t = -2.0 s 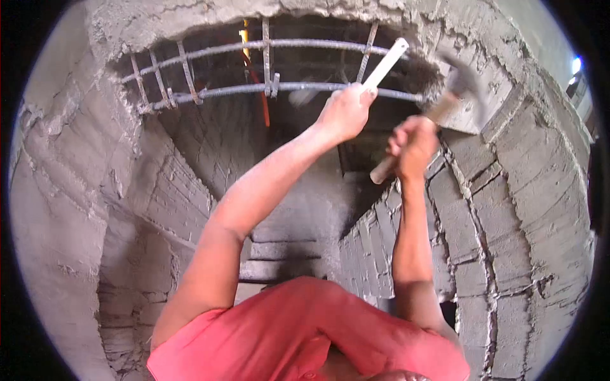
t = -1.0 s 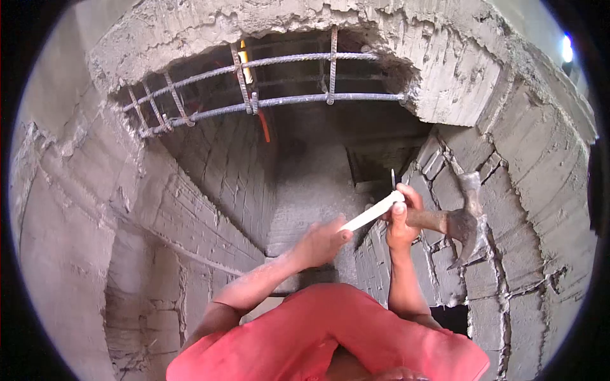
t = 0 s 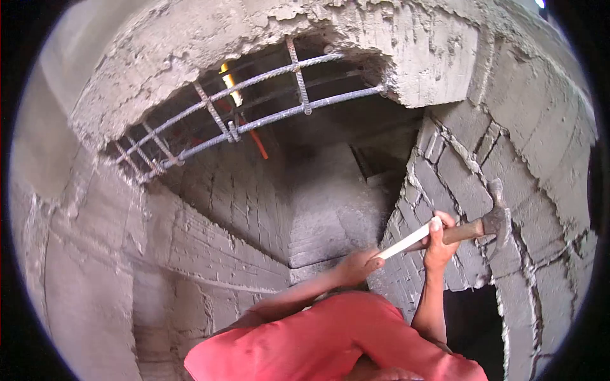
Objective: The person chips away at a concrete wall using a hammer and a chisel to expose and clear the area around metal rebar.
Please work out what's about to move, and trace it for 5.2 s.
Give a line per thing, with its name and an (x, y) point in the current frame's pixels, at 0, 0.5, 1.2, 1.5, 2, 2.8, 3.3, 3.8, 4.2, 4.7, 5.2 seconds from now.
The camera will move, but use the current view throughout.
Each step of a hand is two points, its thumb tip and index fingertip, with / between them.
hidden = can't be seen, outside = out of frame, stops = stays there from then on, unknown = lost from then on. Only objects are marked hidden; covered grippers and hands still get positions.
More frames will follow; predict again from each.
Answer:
chisel with white plastic handle: (404, 244) (387, 236) (345, 90) (337, 87) (331, 89) (330, 88) (311, 78) (307, 78) (298, 85) (313, 89) (313, 79)
claw hammer with wooden handle: (461, 232) (433, 296) (430, 224) (431, 201) (410, 183) (412, 175) (455, 200) (412, 198) (405, 181) (412, 196) (407, 165)
left hand: (382, 258)/(374, 259) (365, 251)/(362, 243) (343, 126)/(339, 131) (331, 116)/(321, 120) (322, 116)/(309, 118) (313, 113)/(297, 119) (291, 100)/(270, 108) (287, 98)/(266, 104) (276, 105)/(258, 111) (291, 113)/(276, 117) (295, 107)/(279, 114)
right hand: (434, 221)/(437, 211) (422, 282)/(434, 276) (434, 224)/(423, 213) (437, 204)/(421, 189) (422, 185)/(400, 172) (425, 179)/(403, 163) (479, 231)/(491, 196) (391, 170)/(385, 171) (394, 176)/(385, 158) (416, 217)/(397, 173) (398, 163)/(375, 142)

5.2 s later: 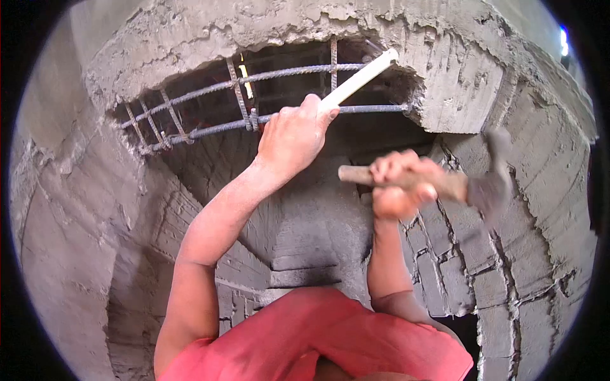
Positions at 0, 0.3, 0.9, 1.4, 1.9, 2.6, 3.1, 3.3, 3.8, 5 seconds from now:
chisel with white plastic handle: (354, 84) (351, 83) (363, 84) (366, 84) (368, 83) (365, 78) (355, 82) (357, 89) (357, 86) (344, 79)
claw hammer with wooden handle: (431, 184) (422, 188) (435, 175) (412, 127) (430, 141) (465, 201) (439, 231) (429, 225) (380, 137) (412, 264)
left hand: (330, 107)/(311, 111) (334, 108)/(314, 113) (352, 113)/(337, 120) (355, 110)/(345, 117) (360, 116)/(349, 124) (356, 107)/(347, 120) (346, 109)/(342, 122) (346, 112)/(346, 117) (346, 111)/(349, 119) (336, 104)/(341, 121)
right hand: (424, 180)/(403, 157) (420, 187)/(397, 165) (445, 194)/(432, 158) (418, 128)/(401, 134) (434, 139)/(410, 135) (488, 222)/(468, 171) (458, 285)/(452, 208) (429, 269)/(420, 195) (367, 148)/(372, 153) (408, 369)/(383, 230)

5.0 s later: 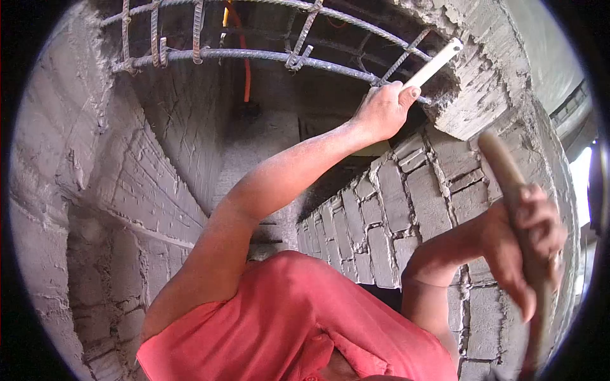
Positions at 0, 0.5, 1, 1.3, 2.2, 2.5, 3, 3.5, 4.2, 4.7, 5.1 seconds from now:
chisel with white plastic handle: (430, 69) (429, 70) (431, 71) (428, 70) (426, 68) (425, 69) (423, 69) (420, 69) (415, 68) (408, 61) (403, 60)
claw hammer with wooden handle: (532, 248) (541, 266) (544, 259) (526, 193) (464, 138) (511, 242) (531, 272) (518, 232) (429, 225) (465, 199) (441, 128)
left hand: (417, 87)/(400, 99) (418, 87)/(401, 98) (421, 89)/(404, 100) (416, 86)/(401, 94) (418, 90)/(401, 94) (417, 85)/(399, 94) (416, 85)/(399, 93) (412, 85)/(392, 94) (418, 95)/(402, 100) (404, 89)/(385, 98) (398, 85)/(382, 101)
right hand: (517, 305)/(530, 230) (514, 331)/(545, 254) (529, 301)/(540, 229) (512, 214)/(494, 170) (465, 140)/(446, 138) (489, 248)/(492, 197) (513, 320)/(540, 261) (485, 232)/(490, 181) (415, 225)/(402, 214) (465, 202)/(456, 188) (442, 123)/(436, 123)

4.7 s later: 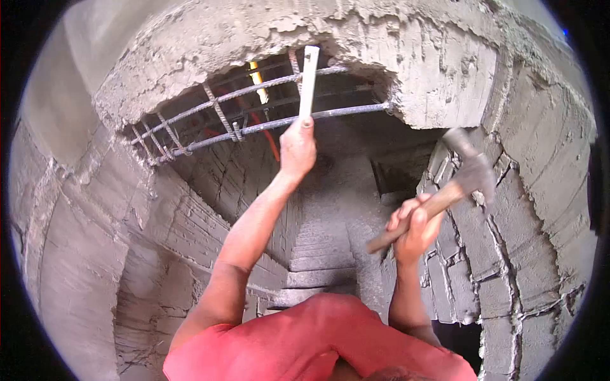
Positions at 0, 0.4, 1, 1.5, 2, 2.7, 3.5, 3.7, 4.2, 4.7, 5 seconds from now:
chisel with white plastic handle: (308, 88) (307, 88) (309, 105) (302, 90) (298, 88) (296, 88) (293, 91) (296, 93) (315, 82) stops
claw hammer with wooden handle: (433, 206) (344, 134) (381, 191) (380, 221) (377, 212) (360, 228) (323, 145) (332, 145) (367, 185) (356, 162) (362, 142)
left hand: (310, 116)/(312, 130) (308, 115)/(313, 133) (297, 132)/(289, 137) (284, 113)/(276, 118) (282, 110)/(273, 116) (278, 109)/(269, 110) (280, 112)/(267, 116) (281, 114)/(270, 117) (311, 112)/(312, 122) stops
right hand: (425, 209)/(422, 194) (336, 130)/(337, 132) (374, 190)/(370, 173) (386, 235)/(375, 194) (375, 221)/(364, 170) (355, 246)/(337, 203) (330, 148)/(315, 140) (328, 153)/(311, 148) (363, 199)/(351, 178) (352, 169)/(330, 144) (362, 151)/(343, 141)

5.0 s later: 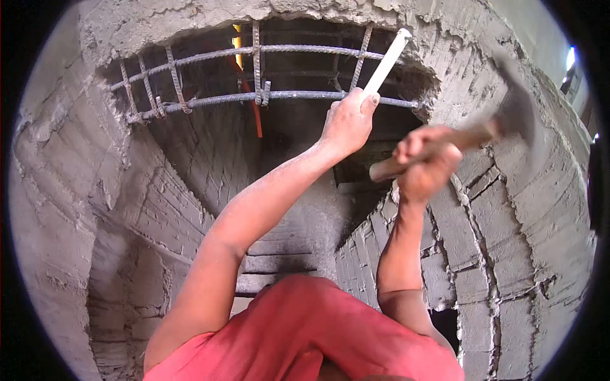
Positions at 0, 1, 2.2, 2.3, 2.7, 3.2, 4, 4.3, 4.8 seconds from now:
chisel with white plastic handle: (385, 66) (382, 68) (377, 66) (378, 67) (373, 67) (372, 68) (368, 70) stops
claw hammer with wooden handle: (456, 142) (493, 212) (443, 136) (488, 183) (445, 141) (475, 175) (422, 127) (384, 111) (383, 118)
left hand: (375, 93)/(364, 102) (374, 94)/(363, 101) (369, 89)/(357, 98) (370, 90)/(358, 99) (366, 90)/(353, 101) (365, 91)/(352, 101) (360, 90)/(348, 104) (358, 87)/(347, 104) (357, 91)/(342, 105)
right hand: (459, 150)/(428, 134) (500, 244)/(489, 175) (446, 145)/(419, 136) (492, 200)/(469, 152) (447, 146)/(419, 135) (459, 173)/(435, 143) (424, 129)/(404, 130) (391, 110)/(382, 118) (385, 112)/(371, 125)

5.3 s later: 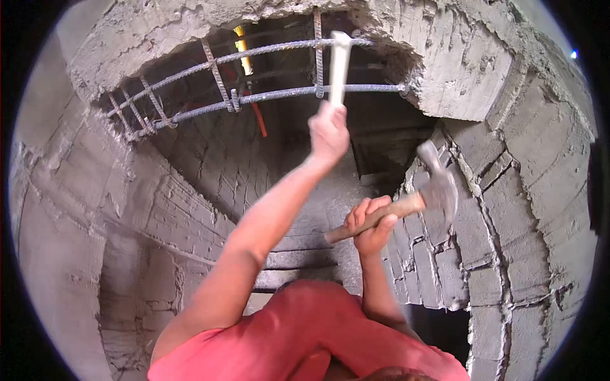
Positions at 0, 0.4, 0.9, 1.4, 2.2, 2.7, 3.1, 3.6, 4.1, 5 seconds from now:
chisel with white plastic handle: (337, 74) (363, 108) (334, 59) (336, 65) (314, 64) (319, 61) (328, 59) (332, 68) (318, 62) (321, 60)
claw hammer with wooden handle: (393, 211) (429, 221) (424, 220) (419, 197) (394, 193) (383, 153) (390, 176) (420, 199) (417, 206) (399, 188)
left hand: (340, 101)/(340, 111) (360, 133)/(346, 136) (322, 90)/(309, 94) (315, 94)/(302, 98) (297, 88)/(285, 91) (300, 84)/(283, 86) (306, 84)/(289, 88) (309, 91)/(292, 96) (292, 82)/(278, 88) (298, 86)/(282, 90)
right hand: (399, 219)/(371, 208) (432, 228)/(407, 221) (419, 233)/(399, 212) (429, 211)/(403, 181) (387, 202)/(364, 172) (375, 153)/(351, 138) (386, 176)/(365, 150) (430, 217)/(408, 176) (421, 231)/(406, 185) (391, 168)/(377, 163)

